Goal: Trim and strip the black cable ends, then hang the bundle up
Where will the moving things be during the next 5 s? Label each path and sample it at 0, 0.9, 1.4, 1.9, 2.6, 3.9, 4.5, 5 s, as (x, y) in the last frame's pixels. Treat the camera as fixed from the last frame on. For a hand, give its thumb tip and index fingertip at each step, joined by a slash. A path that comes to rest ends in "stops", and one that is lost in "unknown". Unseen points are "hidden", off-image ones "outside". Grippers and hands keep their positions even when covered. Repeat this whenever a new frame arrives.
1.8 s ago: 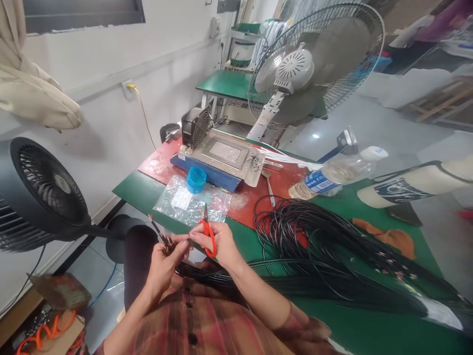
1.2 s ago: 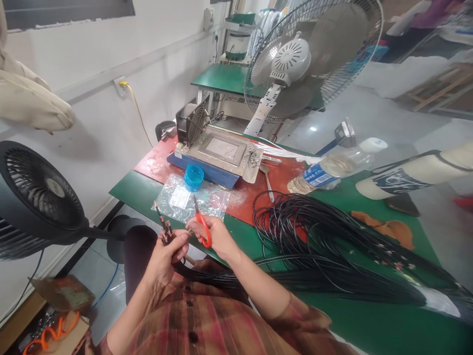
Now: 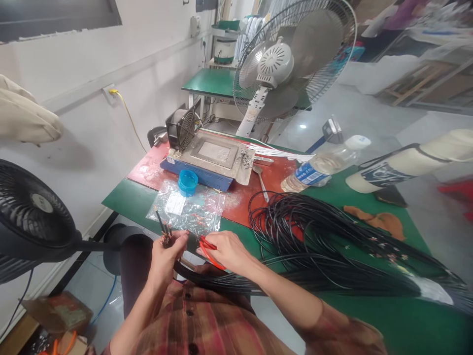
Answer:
red-handled scissors: (208, 250) (198, 241) (197, 242) (194, 246) (197, 241) (205, 177) (200, 178) (224, 139)
bundle of black cables: (218, 281) (216, 287) (215, 290) (215, 290) (214, 290) (211, 295) (206, 290) (202, 284)
single black cable: hidden hidden hidden hidden hidden (209, 234) (207, 231) (241, 209)
left hand: (197, 235)/(196, 236) (193, 243)/(196, 248) (192, 244)/(194, 252) (190, 242)/(193, 246) (193, 244)/(195, 253) (171, 243)/(179, 244) (172, 248)/(177, 245) (172, 253)/(168, 244)
right hand: (208, 249)/(226, 255) (192, 243)/(200, 250) (195, 241)/(201, 252) (188, 248)/(197, 256) (194, 238)/(204, 253) (202, 176)/(205, 178) (203, 177)/(204, 179) (225, 137)/(227, 144)

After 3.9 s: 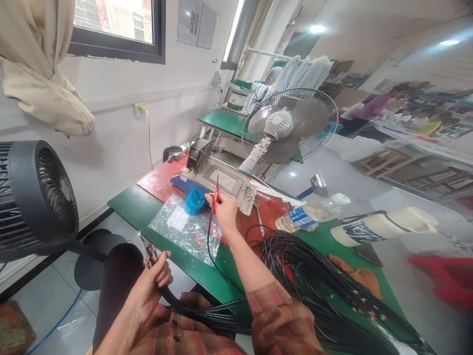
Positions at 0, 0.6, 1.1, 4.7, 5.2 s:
red-handled scissors: (216, 196) (210, 196) (239, 167) hidden (284, 236)
bundle of black cables: (207, 316) (202, 309) (197, 303) (203, 306) (217, 309)
single black cable: (210, 251) (209, 249) (243, 234) hidden (226, 267)
left hand: (175, 252)/(181, 255) (175, 257)/(178, 257) (172, 263)/(168, 253) (174, 261)/(172, 258) (179, 254)/(180, 253)
right hand: (215, 194)/(215, 197) (214, 195)/(213, 197) (240, 166)/(240, 172) unknown

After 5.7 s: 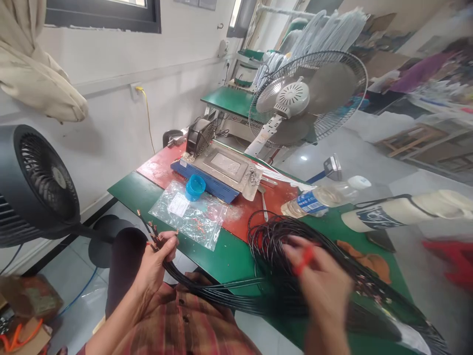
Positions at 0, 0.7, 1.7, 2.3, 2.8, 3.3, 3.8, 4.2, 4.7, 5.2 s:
red-handled scissors: (304, 259) (200, 242) (213, 233) (200, 237) (203, 235) stops
left hand: (185, 238)/(186, 237) (188, 239)/(186, 243) (200, 230)/(200, 227) (197, 234)/(196, 243) (197, 236)/(195, 247) (196, 235)/(195, 248) (197, 234)/(195, 247) (195, 234)/(194, 248) (197, 238)/(195, 248) (198, 241)/(197, 247)
right hand: (273, 246)/(275, 237) (197, 245)/(199, 243) (209, 231)/(213, 242) (195, 237)/(199, 244) (200, 232)/(204, 242) (199, 233)/(203, 242) (199, 232)/(204, 243) (200, 233)/(201, 243) (200, 234)/(205, 243) (201, 234)/(207, 244)

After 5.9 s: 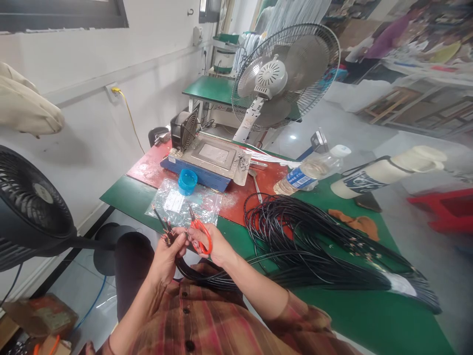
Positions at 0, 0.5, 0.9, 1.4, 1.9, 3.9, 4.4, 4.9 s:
red-handled scissors: (200, 233) (202, 234) (202, 231) (203, 231) (203, 232) (208, 184) (209, 174) (210, 165)
bundle of black cables: (218, 280) (218, 280) (218, 279) (218, 279) (219, 280) (216, 292) (202, 285) (194, 282)
single black cable: hidden hidden hidden hidden hidden (215, 232) (226, 231) (237, 230)
left hand: (195, 234)/(196, 237) (194, 234)/(196, 241) (197, 234)/(198, 241) (196, 235)/(197, 241) (196, 236)/(197, 242) (178, 233)/(182, 230) (179, 247)/(177, 237) (174, 241)/(178, 235)
right hand: (197, 229)/(200, 241) (200, 229)/(202, 240) (198, 227)/(203, 239) (199, 229)/(203, 238) (199, 230)/(204, 240) (208, 183)/(206, 182) unknown

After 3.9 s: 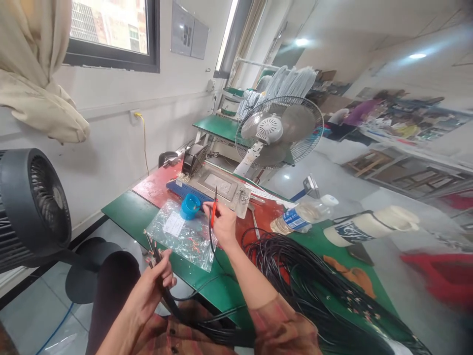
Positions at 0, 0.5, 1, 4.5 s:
red-handled scissors: (214, 210) (216, 200) (217, 192) (232, 176)
bundle of black cables: (211, 331) (195, 322) (188, 315) (168, 284)
single black cable: (216, 260) (226, 261) (237, 262) (243, 254)
left hand: (178, 255)/(181, 253) (176, 271)/(175, 261) (173, 264)/(177, 258) (177, 271)/(181, 266)

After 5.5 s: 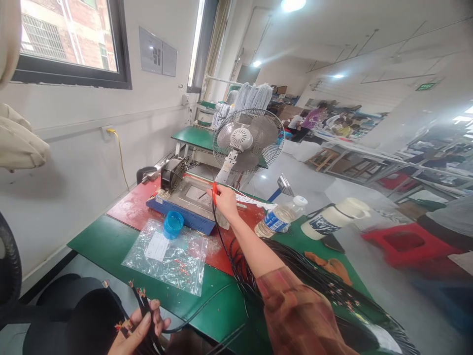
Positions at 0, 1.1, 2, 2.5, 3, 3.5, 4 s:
red-handled scissors: (214, 191) (209, 195) (210, 193) (193, 220) (258, 248) (331, 280) (192, 302)
single black cable: (232, 271) (231, 279) (230, 278) (214, 295) (212, 303) (211, 313) hidden
right hand: (218, 191)/(222, 198) (214, 194)/(219, 203) (216, 193)/(219, 202) (199, 217)/(200, 225) unknown

